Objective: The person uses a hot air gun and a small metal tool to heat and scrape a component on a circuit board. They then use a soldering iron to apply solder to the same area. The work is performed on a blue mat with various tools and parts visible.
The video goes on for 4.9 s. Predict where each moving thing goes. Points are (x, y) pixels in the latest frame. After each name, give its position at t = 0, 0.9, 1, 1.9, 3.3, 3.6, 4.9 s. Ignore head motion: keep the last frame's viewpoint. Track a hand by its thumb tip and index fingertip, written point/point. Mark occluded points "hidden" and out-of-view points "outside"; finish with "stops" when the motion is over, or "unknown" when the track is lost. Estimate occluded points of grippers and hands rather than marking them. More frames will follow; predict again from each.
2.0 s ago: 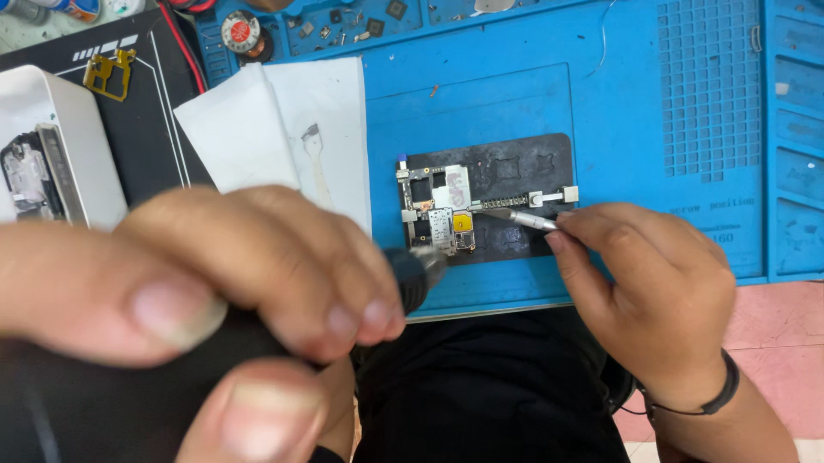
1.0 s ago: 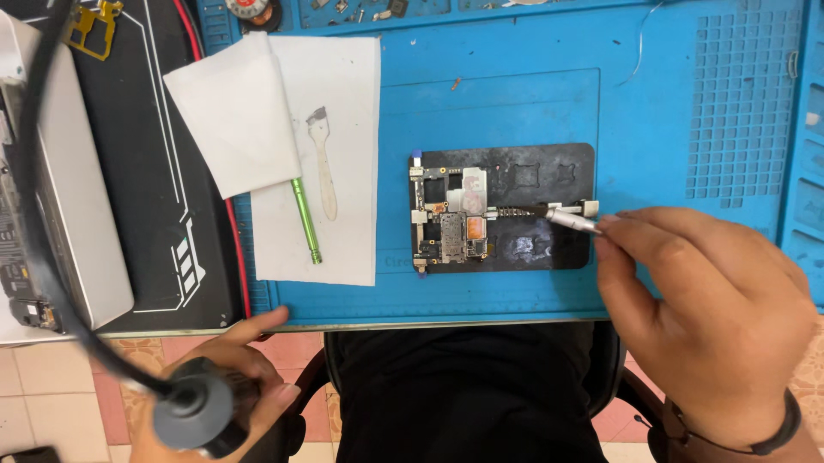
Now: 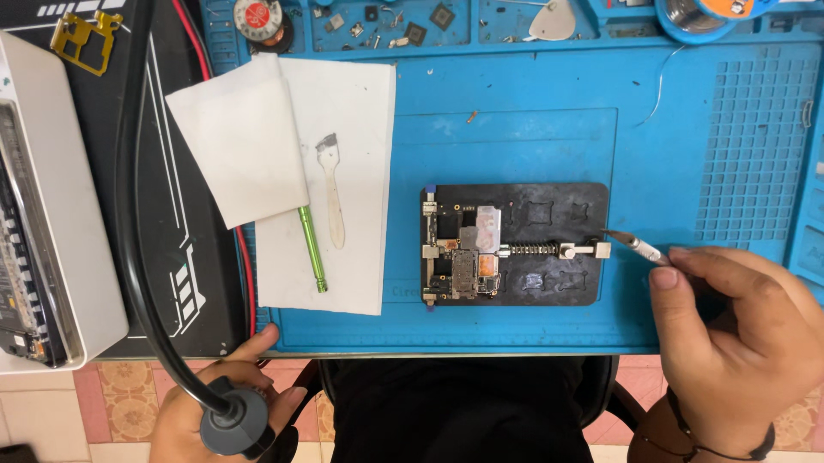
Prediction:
black hot air gun: (241, 422) (243, 422) (244, 422) (269, 356) hidden hidden hidden
silver craft knife: (661, 260) (672, 257) (676, 257) (704, 239) stops
left hand: (293, 393)/(264, 389) (292, 387)/(271, 392) (294, 388)/(270, 393) (253, 382)/(223, 316) (369, 372)/(318, 402) (391, 335)/(347, 370) (416, 338)/(381, 360)
right hand: (669, 272)/(689, 267) (673, 276)/(700, 273) (678, 277)/(705, 269) outside unknown

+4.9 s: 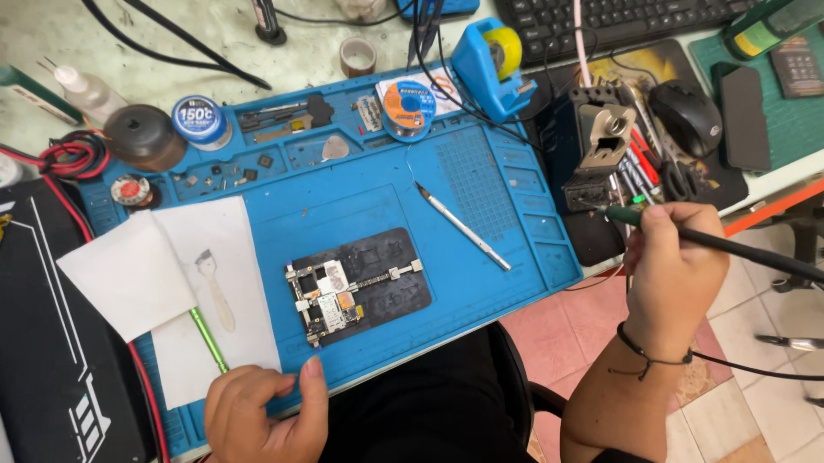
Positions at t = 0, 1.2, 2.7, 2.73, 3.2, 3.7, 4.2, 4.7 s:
green and black soldering iron: (702, 238) (482, 327) (465, 327) (466, 327) (474, 330) (464, 330) (469, 331) (461, 326)
left hand: (314, 359)/(288, 379) (345, 363)/(274, 353) (349, 363)/(280, 352) (349, 363)/(280, 351) (351, 364)/(280, 353) (349, 367)/(276, 353) (350, 367)/(278, 352) (348, 360)/(272, 347)
right hand: (660, 208)/(658, 216) (418, 325)/(435, 309) (404, 329)/(417, 310) (404, 328)/(418, 310) (413, 327)/(430, 313) (401, 328)/(416, 309) (405, 328)/(425, 314) (407, 324)/(424, 306)

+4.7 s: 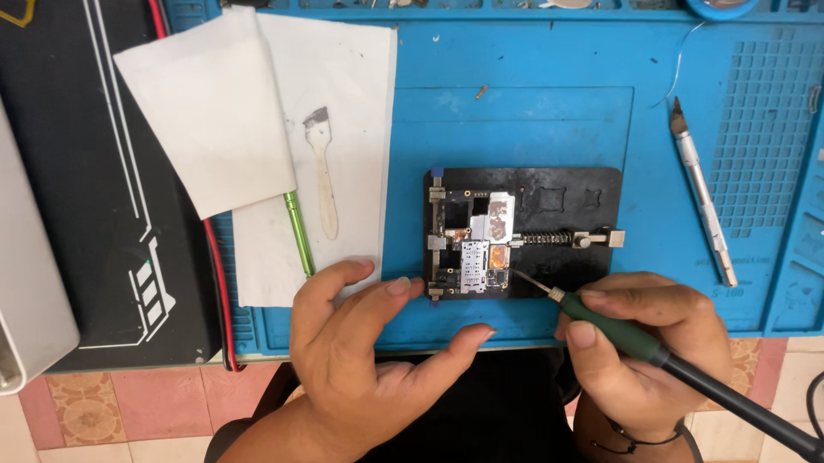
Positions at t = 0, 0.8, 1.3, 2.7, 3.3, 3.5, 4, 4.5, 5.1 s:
green and black soldering iron: (677, 368) (673, 362) (680, 362) (660, 393) (661, 390) (658, 391) (653, 391) (650, 394) (711, 388)
left hand: (479, 324)/(396, 279) (484, 327)/(402, 271) (480, 325)/(400, 267) (479, 330)/(405, 335) (478, 331)/(401, 344) (479, 330)/(403, 345) stops
right hand: (577, 312)/(614, 298) (575, 319)/(613, 297) (585, 322)/(621, 297) (562, 343)/(595, 323) (564, 342)/(595, 320) (559, 341)/(590, 322) (553, 341)/(588, 322) (549, 341)/(584, 322) (624, 355)/(640, 325)

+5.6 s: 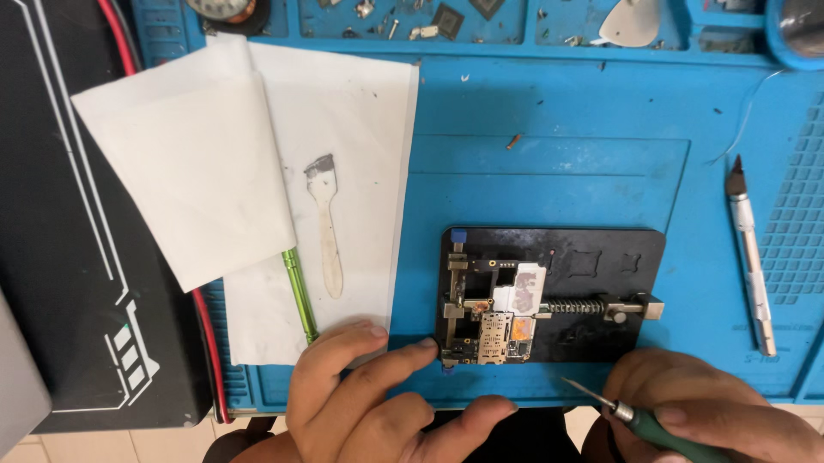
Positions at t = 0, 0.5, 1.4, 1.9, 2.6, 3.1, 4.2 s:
green and black soldering iron: (689, 448) (650, 437) (697, 460) outside outside outside outside
left hand: (497, 405)/(410, 427) (498, 404)/(428, 423) (490, 402)/(400, 428) (464, 376)/(400, 397) (473, 360)/(415, 377) (490, 361)/(429, 378) (476, 370)/(406, 386)
right hand: (669, 446)/(679, 405) (663, 446)/(654, 402) (626, 429)/(661, 397) outside outside outside outside

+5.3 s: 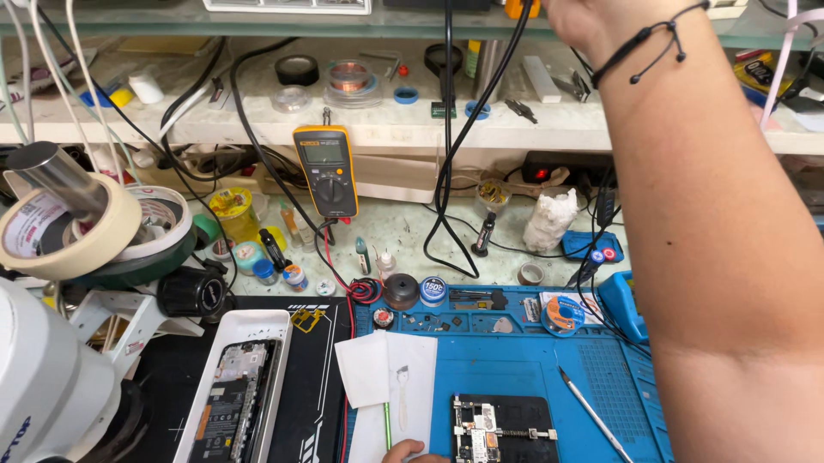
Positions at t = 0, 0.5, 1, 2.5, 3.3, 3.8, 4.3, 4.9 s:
black hot air gun: hidden hidden (303, 367) outside outside outside stops
silver craft knife: (594, 414) (594, 414) hidden (577, 402) (602, 399) (598, 406) stops
right hand: outside (501, 90)/(512, 91) unknown

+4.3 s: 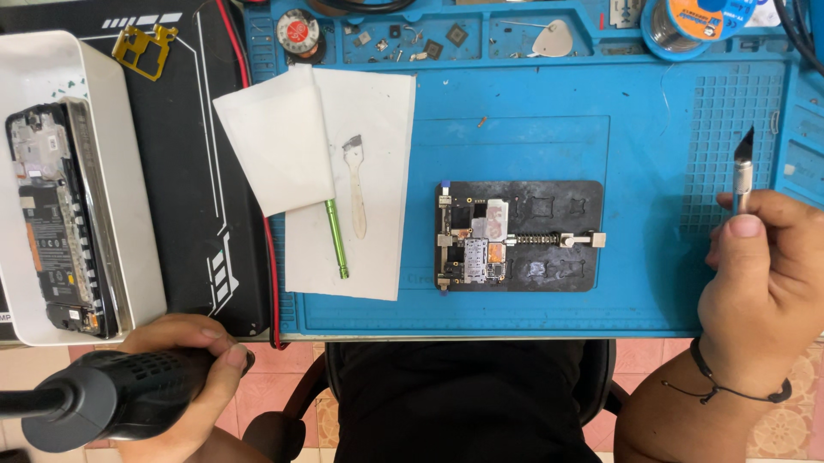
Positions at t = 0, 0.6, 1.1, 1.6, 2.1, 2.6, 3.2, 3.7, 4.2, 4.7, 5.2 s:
black hot air gun: (134, 394) (136, 393) (135, 395) (137, 403) (131, 396) outside (286, 314) (340, 328) (305, 299) (287, 291) (301, 288)
silver craft knife: (742, 208) (733, 216) (726, 218) (718, 218) (716, 215) (720, 213) (628, 259) (620, 257) (628, 250) (635, 250) (642, 249)
left hand: (238, 355)/(202, 337) (237, 357)/(209, 334) (235, 359)/(207, 332) (238, 361)/(209, 342) (229, 362)/(192, 353) (64, 433)/(199, 449) (471, 295)/(431, 231) (632, 203)/(550, 141) (547, 248)/(454, 205) (563, 237)/(460, 194) (604, 232)/(507, 175)
right hand: (744, 214)/(734, 214) (736, 220)/(731, 221) (729, 219)/(725, 222) (725, 222)/(719, 225) (723, 219)/(717, 224) (716, 222)/(713, 220) (618, 254)/(637, 247) (606, 250)/(627, 243) (614, 242)/(633, 240) (625, 245)/(641, 242) (631, 245)/(645, 244)

